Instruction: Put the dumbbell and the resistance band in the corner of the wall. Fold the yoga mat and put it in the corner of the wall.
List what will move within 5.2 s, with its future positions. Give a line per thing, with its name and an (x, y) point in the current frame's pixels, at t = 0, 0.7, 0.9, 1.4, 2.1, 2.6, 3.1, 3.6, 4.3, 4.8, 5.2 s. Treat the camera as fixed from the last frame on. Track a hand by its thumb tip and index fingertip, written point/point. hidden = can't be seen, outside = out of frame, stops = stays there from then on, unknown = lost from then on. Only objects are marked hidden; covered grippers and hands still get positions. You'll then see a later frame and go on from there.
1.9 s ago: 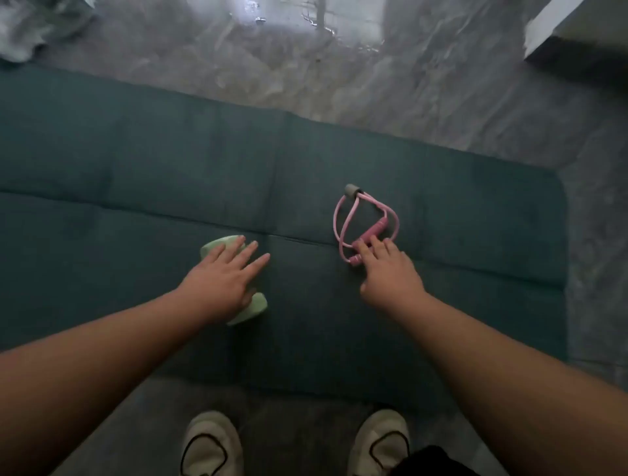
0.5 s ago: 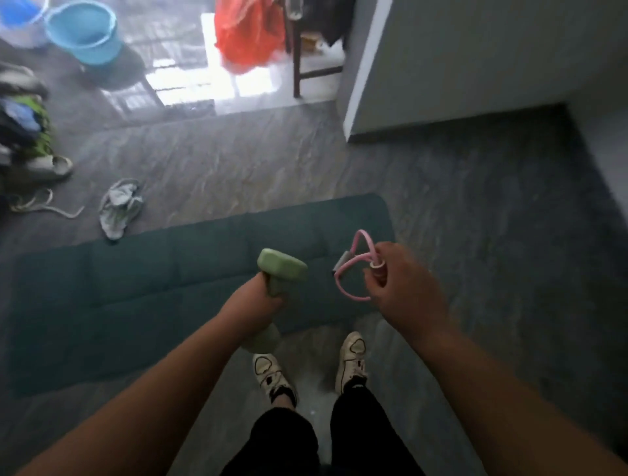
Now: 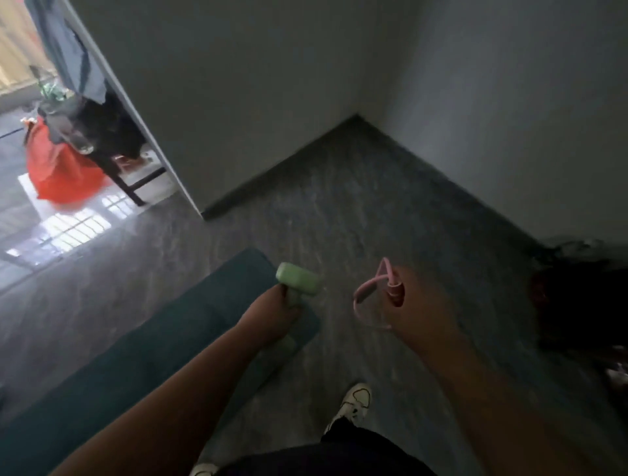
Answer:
light green dumbbell: (291, 306) (434, 166) (452, 121) (464, 90) (430, 142) (413, 167) (413, 169) (413, 170) (424, 148) stops
pink resistance band: (379, 293) (547, 161) (556, 113) (545, 84) (460, 155) (435, 179) (434, 180) stops
left hand: (301, 305)/(295, 294) (450, 160)/(445, 161) (466, 119)/(462, 116) (478, 87)/(471, 86) (434, 143)/(434, 142) (417, 167)/(420, 168) (416, 169)/(418, 170) (413, 172)/(418, 170) (435, 126)/(438, 122) (483, 11)/(486, 1) outside
right hand: (377, 290)/(379, 288) (549, 159)/(538, 157) (554, 117)/(548, 110) (543, 86)/(543, 83) (458, 157)/(461, 155) (436, 182)/(440, 179) (432, 184)/(442, 181) (431, 182)/(433, 182) (461, 135)/(459, 133) (501, 17)/(508, 9) outside

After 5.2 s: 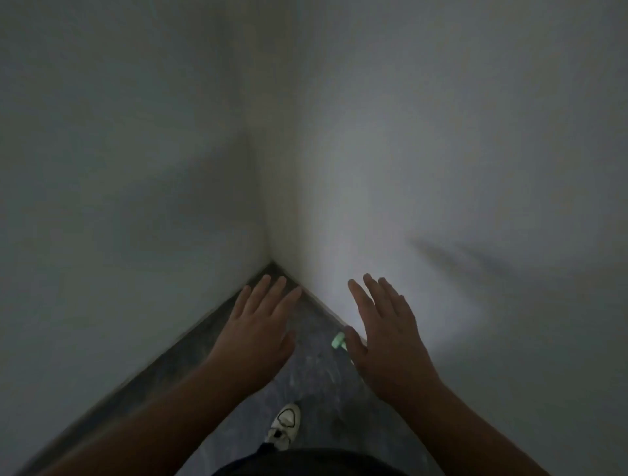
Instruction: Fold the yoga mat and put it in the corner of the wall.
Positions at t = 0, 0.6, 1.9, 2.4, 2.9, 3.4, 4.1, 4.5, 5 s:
left hand: (290, 331)/(293, 288) outside unknown
right hand: (348, 326)/(353, 282) outside unknown

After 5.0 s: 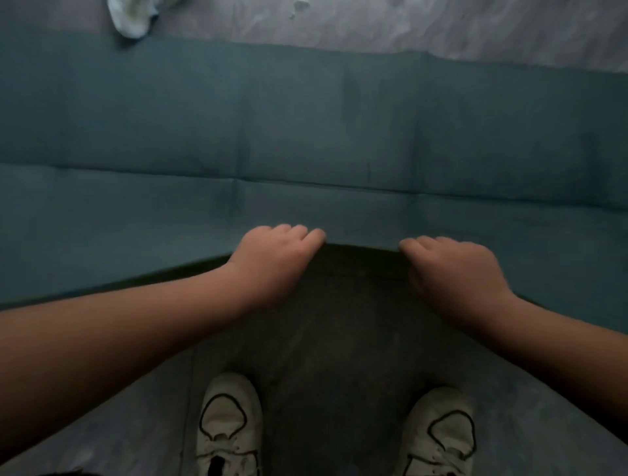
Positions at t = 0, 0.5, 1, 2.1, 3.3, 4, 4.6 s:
teal and green yoga mat: (324, 186) (345, 122) (343, 108) (338, 111) (361, 161) (441, 152) (441, 157)
left hand: (293, 260)/(311, 241) (324, 105)/(341, 66) (343, 145)/(357, 100) (284, 173)/(330, 134) (439, 210)/(475, 166) (506, 229)/(552, 206) (510, 225)/(544, 203)
right hand: (418, 273)/(412, 258) (416, 159)/(400, 114) (392, 120)/(393, 80) (419, 180)/(383, 143) (501, 232)/(502, 190) outside outside

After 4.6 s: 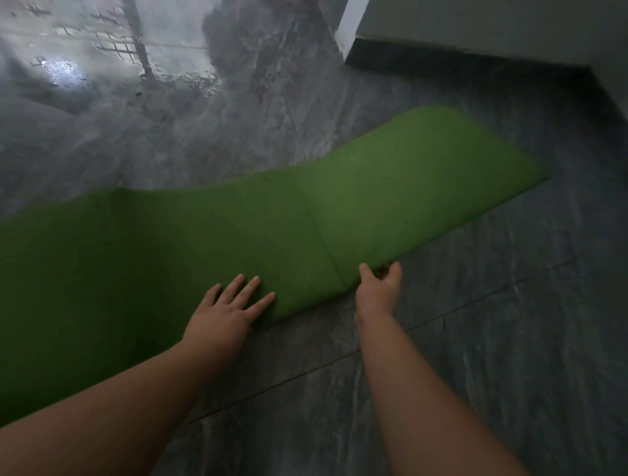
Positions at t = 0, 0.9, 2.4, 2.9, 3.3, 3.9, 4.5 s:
teal and green yoga mat: (108, 287) outside outside outside outside outside outside
left hand: (253, 317)/(275, 284) (28, 453)/(68, 381) (8, 417)/(0, 352) outside unknown
right hand: (362, 267)/(381, 258) (262, 345)/(280, 293) (143, 364)/(138, 339) outside outside outside outside

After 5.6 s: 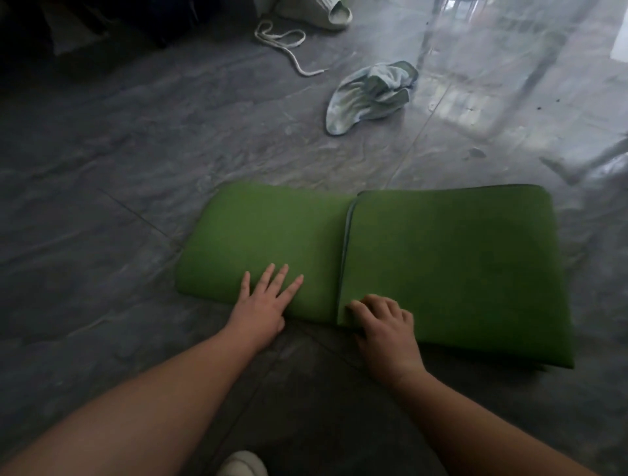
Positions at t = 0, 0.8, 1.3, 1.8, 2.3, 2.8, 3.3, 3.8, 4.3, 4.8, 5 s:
teal and green yoga mat: (373, 265) (377, 262) (375, 262) (380, 260) (373, 261) (439, 256) (542, 279) (626, 256) outside outside outside
left hand: (280, 315)/(299, 271) (437, 358)/(441, 299) (399, 336)/(424, 309) (344, 320)/(346, 284) (308, 317)/(323, 280) (395, 311)/(413, 241) (528, 279)/(588, 216) outside (531, 212)/(562, 167) (548, 244)/outside (565, 229)/(620, 161)
right hand: (356, 336)/(349, 303) (506, 326)/(528, 293) (502, 332)/(522, 301) (415, 351)/(395, 303) (377, 334)/(358, 288) (452, 309)/(449, 268) (595, 331)/(610, 276) outside outside outside outside

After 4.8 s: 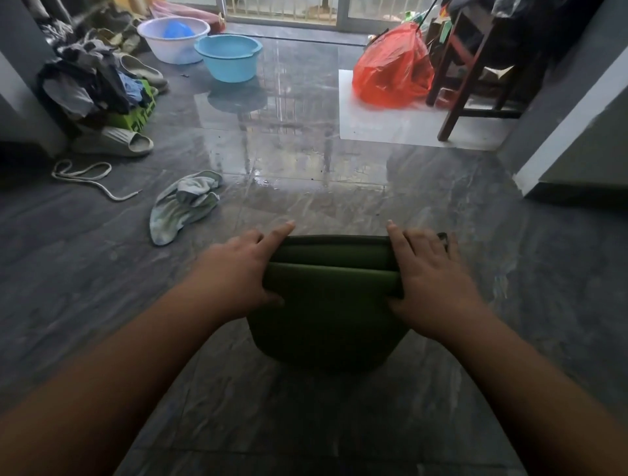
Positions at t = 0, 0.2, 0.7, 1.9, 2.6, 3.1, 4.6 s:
teal and green yoga mat: (334, 296) (333, 305) (325, 302) (322, 353) (319, 402) (318, 406) (320, 410)
left hand: (283, 299)/(293, 220) (287, 287)/(293, 241) (260, 360)/(272, 333) (257, 387)/(247, 357) (261, 455)/(237, 436) (258, 370)/(244, 348) (269, 318)/(272, 296)
right hand: (385, 293)/(392, 218) (386, 300)/(385, 245) (377, 369)/(368, 337) (379, 389)/(390, 367) (378, 439)/(392, 423) (371, 380)/(382, 342) (360, 324)/(358, 299)

